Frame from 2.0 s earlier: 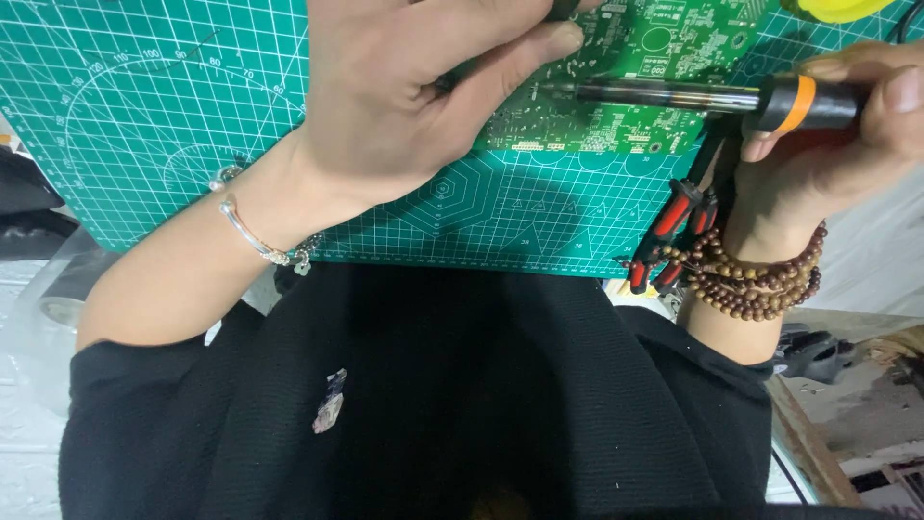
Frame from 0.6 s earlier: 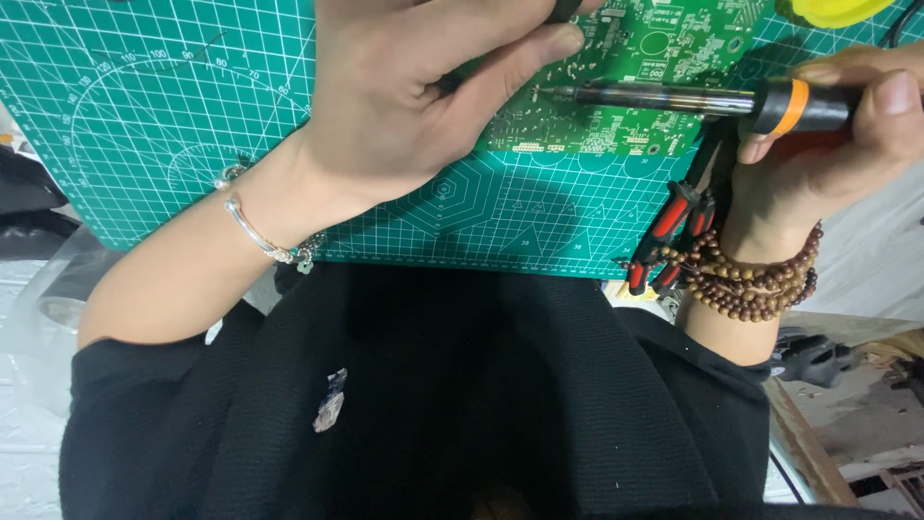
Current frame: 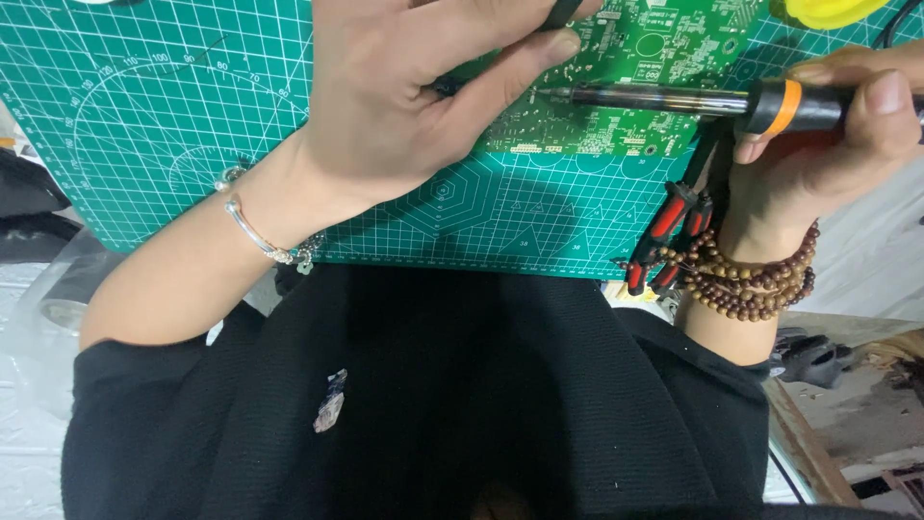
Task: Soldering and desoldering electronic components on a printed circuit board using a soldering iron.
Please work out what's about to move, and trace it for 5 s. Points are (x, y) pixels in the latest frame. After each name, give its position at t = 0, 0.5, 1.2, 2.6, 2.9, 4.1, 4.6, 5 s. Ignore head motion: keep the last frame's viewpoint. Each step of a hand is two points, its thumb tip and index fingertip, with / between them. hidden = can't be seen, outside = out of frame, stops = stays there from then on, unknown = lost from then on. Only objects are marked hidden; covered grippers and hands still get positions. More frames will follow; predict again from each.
black and orange soldering iron: (775, 107) (770, 108) (771, 105) (815, 76) (809, 77) (797, 94) (745, 105) (756, 113)
black tweezers: (560, 14) (558, 15) (558, 16) (488, 163) hidden hidden hidden (400, 160)
left hand: (571, 44)/(576, 12) (572, 41)/(573, 14) (572, 40)/(566, 19) (499, 120)/(516, 85) (493, 116)/(515, 83) (402, 69)/(382, 62) (469, 143)/(451, 106) (479, 137)/(459, 107)
right hand: (893, 92)/(825, 81) (882, 91)/(813, 83) (887, 87)/(817, 79) outside/(867, 62) outside/(866, 68) (923, 75)/(847, 78) (852, 95)/(796, 86) (857, 107)/(799, 85)

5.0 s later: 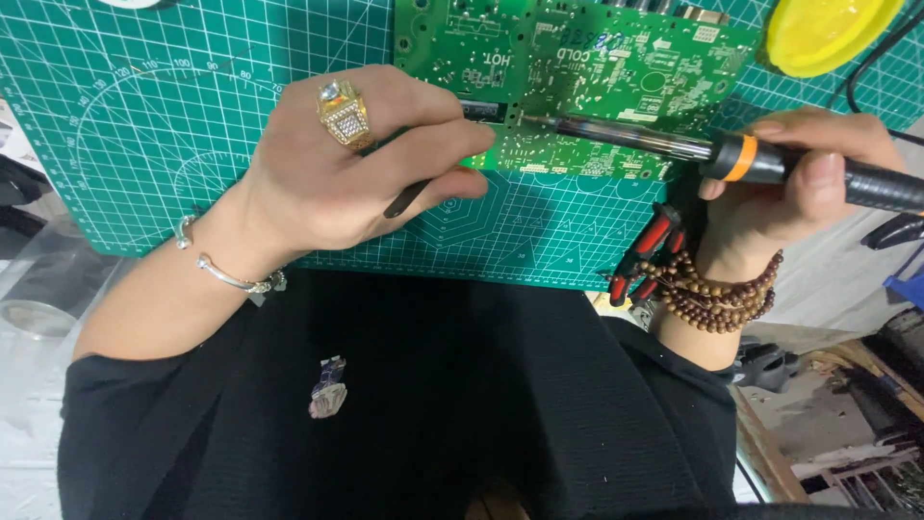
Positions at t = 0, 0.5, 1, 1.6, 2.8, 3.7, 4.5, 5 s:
black and orange soldering iron: (735, 157) (739, 155) (742, 155) (743, 156) (752, 154) (753, 153) (754, 154) (767, 153)
right hand: (821, 163)/(771, 135) (826, 161)/(775, 129) (832, 163)/(780, 130) (835, 161)/(780, 132) (847, 163)/(787, 131) (852, 160)/(786, 131) (854, 164)/(789, 135) (868, 164)/(803, 136)

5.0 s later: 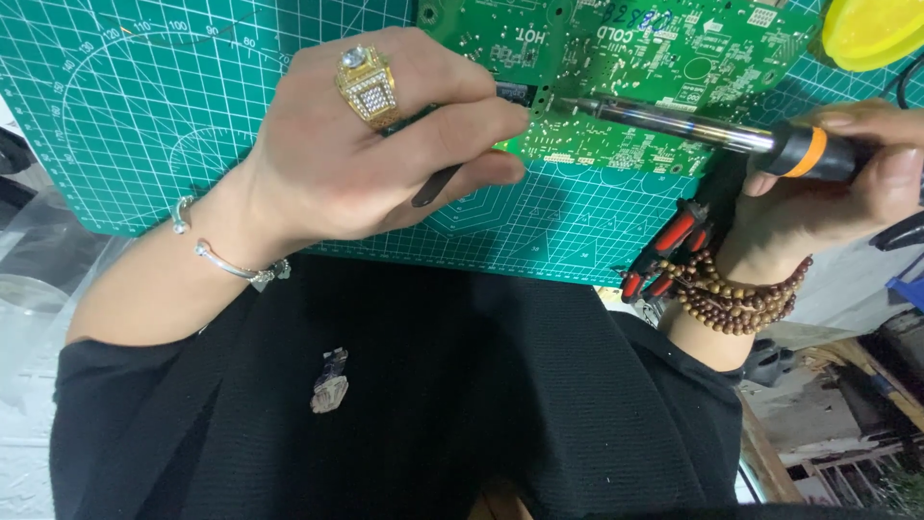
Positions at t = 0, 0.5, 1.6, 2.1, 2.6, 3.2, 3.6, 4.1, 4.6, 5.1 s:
black and orange soldering iron: (798, 150) (800, 139) (810, 135) (805, 135) (825, 124) (816, 132) (865, 149) (893, 131) (883, 138) (887, 136)
black tweezers: (439, 179) (422, 132) (455, 118) (451, 119) (447, 98) (563, 62) (515, 75) (444, 68) (483, 46) (474, 40)
left hand: (527, 146)/(507, 125) (509, 124)/(507, 104) (517, 119)/(525, 106) (521, 123)/(525, 106) (511, 92)/(516, 68) (557, 42)/(500, 54) (554, 48)/(534, 18) (493, 62)/(470, 48) (523, 37)/(493, 10) (494, 26)/(469, 3)
right hand: (909, 166)/(838, 134) (905, 144)/(846, 123) (921, 140)/(839, 125) (916, 141)/(835, 120) outside/(855, 114) outside/(857, 117) outside/(897, 144) outside/(919, 130) outside/(914, 130) outside/(912, 133)

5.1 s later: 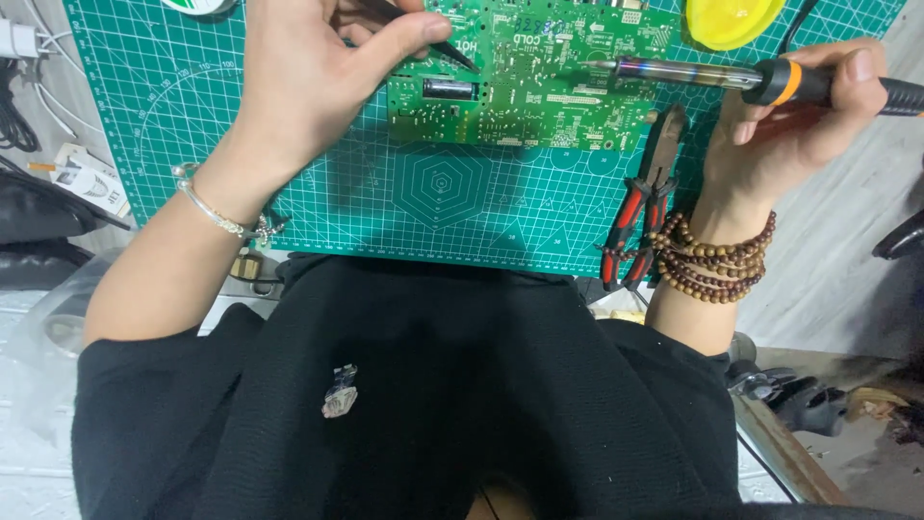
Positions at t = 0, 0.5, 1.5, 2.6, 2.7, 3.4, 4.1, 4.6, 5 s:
black and orange soldering iron: (781, 81) (788, 79) (789, 77) (816, 151) (819, 155) (822, 96) (816, 78) stops
black tweezers: (427, 38) (422, 22) (419, 24) (419, 25) (420, 21) (408, 47) (396, 71) stops
left hand: (440, 25)/(420, 12) (446, 8)/(381, 35) (395, 12)/outside (387, 11)/outside outside (380, 13)/outside (406, 62)/(413, 46) (403, 60)/(412, 48) (399, 64)/(414, 55)
right hand: (864, 75)/(801, 76) (868, 74)/(807, 75) (869, 74)/(805, 71) (855, 188)/(823, 128) (866, 184)/(827, 130) (880, 115)/(838, 80) (872, 107)/(812, 81) (878, 119)/(807, 86) (876, 110)/(813, 76)

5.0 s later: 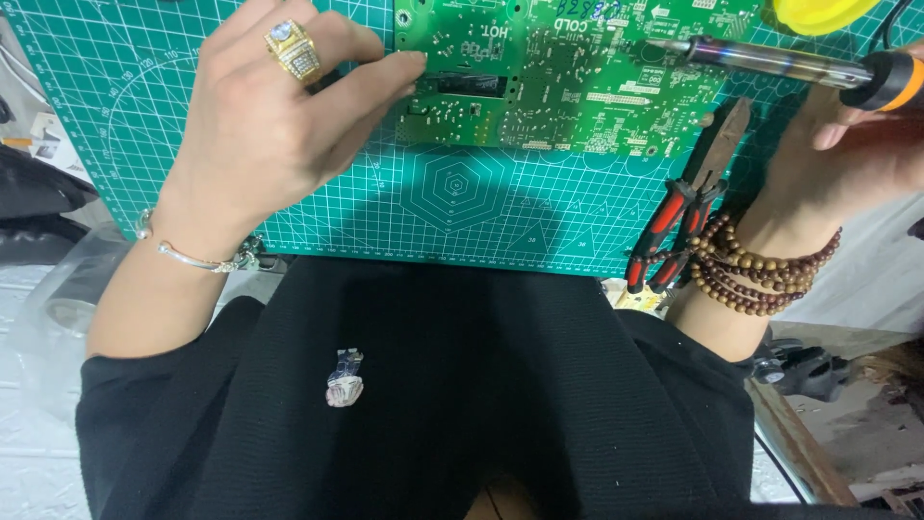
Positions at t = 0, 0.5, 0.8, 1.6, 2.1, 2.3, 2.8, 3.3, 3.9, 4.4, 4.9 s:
black and orange soldering iron: (892, 79) (891, 84) (895, 82) (890, 84) (879, 81) (889, 79) (885, 73) (906, 83) (913, 82) (903, 78) (904, 78)
black tweezers: (400, 77) (402, 74) (404, 74) (410, 78) (409, 44) (418, 25) (452, 60) (478, 87) (488, 77) (462, 30) (449, 7)
green circuit board: (564, 65) (564, 65) (564, 65) (564, 65) (564, 65) (564, 65) (554, 160) (550, 171) stops
left hand: (400, 64)/(418, 54) (405, 58)/(415, 50) (405, 58)/(420, 48) (412, 60)/(423, 49) (398, 42)/(401, 26) (408, 27)/(411, 13) (393, 185)/(398, 177) (464, 75)/(469, 66) (454, 58)/(451, 56) (462, 41)/(421, 37) (475, 42)/(420, 52)
right hand: outside/(887, 76) outside/(886, 76) outside/(890, 76) outside/(890, 70) outside/(882, 75) outside/(904, 58) outside/(914, 53) outside/(919, 65) outside outside/(884, 101) outside

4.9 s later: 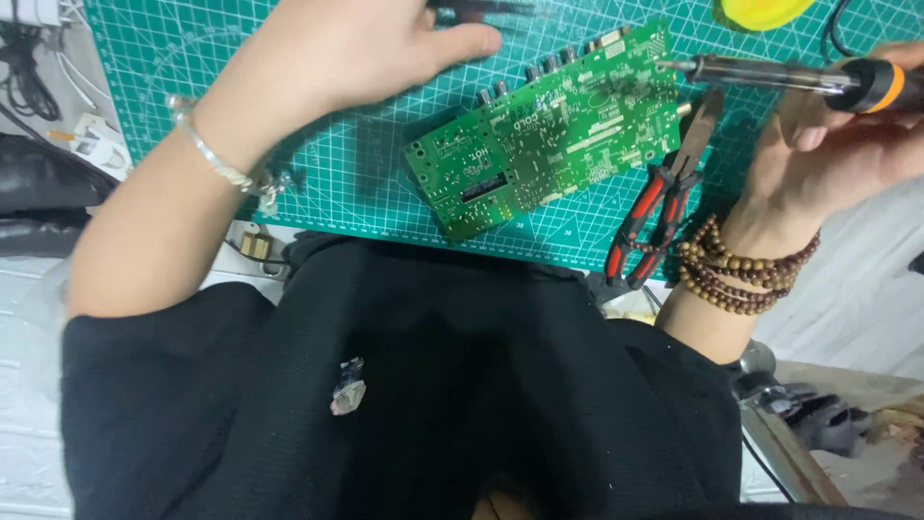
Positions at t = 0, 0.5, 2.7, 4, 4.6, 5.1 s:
black and orange soldering iron: (875, 85) (870, 82) (855, 92) (747, 110) (749, 102) (747, 101)
black tweezers: (465, 6) (480, 106) hidden (505, 82) (514, 84) (516, 87)
solder wire spool: hidden hidden outside (495, 44) (508, 48) (509, 53)
left hand: (487, 36)/(436, 47) (479, 117)/(470, 114) outside (524, 48)/(488, 59) (491, 48)/(522, 55) (485, 45)/(524, 56)
right hand: outside/(904, 55) outside/(877, 66) outside/(881, 75) (847, 85)/(766, 92) (845, 78)/(767, 80) (843, 76)/(772, 79)

